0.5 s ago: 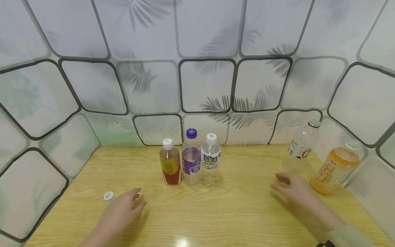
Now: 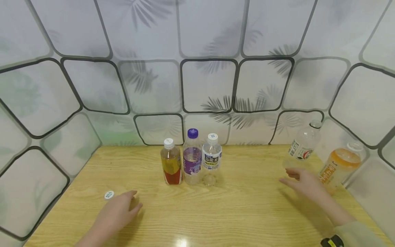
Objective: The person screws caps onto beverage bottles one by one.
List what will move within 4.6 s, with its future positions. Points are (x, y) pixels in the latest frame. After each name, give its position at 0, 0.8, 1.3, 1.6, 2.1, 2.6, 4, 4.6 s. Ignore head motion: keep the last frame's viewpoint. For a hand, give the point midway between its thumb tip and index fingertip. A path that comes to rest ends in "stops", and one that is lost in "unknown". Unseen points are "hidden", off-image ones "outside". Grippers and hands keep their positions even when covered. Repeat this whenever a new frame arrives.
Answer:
left hand: (140, 198) (135, 206) (129, 209) (128, 212) (126, 215) (123, 216) stops
right hand: (282, 174) (298, 165) (302, 156) (303, 152) (302, 147) (304, 143) (298, 145) (297, 145)

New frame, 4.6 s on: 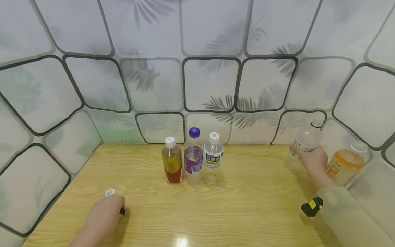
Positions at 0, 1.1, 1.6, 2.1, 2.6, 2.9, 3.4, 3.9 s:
clear plastic bottle with white label and black neck ring: (304, 146) (297, 143) (288, 139) (277, 138) (267, 140) (262, 142) (252, 148) (244, 155)
right hand: (299, 145) (294, 142) (284, 141) (273, 143) (262, 143) (256, 143) (247, 150) (237, 157)

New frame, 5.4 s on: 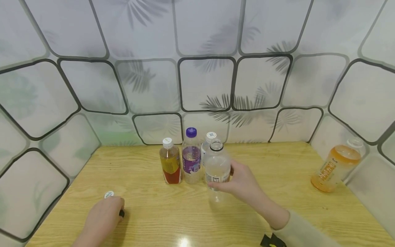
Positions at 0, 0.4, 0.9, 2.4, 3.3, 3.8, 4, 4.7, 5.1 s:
clear plastic bottle with white label and black neck ring: (217, 173) (214, 178) (212, 180) stops
black bottle cap: (122, 213) (122, 213) (122, 213) (121, 213) (127, 212) (140, 203) (146, 199) (165, 188) (173, 180)
left hand: (122, 217) (123, 217) (122, 217) (123, 217) (128, 214) (140, 206) (146, 204) (166, 193) (176, 186)
right hand: (211, 173) (209, 177) (206, 179) (204, 182) (204, 182) unknown

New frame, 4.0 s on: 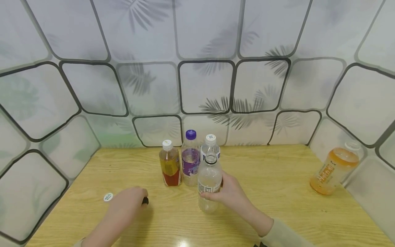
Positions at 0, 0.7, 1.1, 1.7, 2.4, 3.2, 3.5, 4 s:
black bottle cap: (145, 200) (165, 190) (172, 182) (183, 170) (193, 156) (208, 151) (210, 153) (210, 154)
left hand: (145, 206) (165, 195) (175, 187) (187, 174) (197, 161) (213, 155) stops

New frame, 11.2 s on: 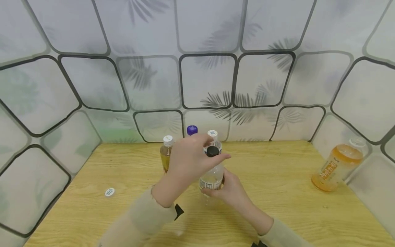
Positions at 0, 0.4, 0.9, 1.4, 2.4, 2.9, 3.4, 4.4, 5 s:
left hand: (220, 154) (222, 154) (226, 147) (221, 155) (221, 152) (222, 147) (218, 156) (217, 156) (221, 156)

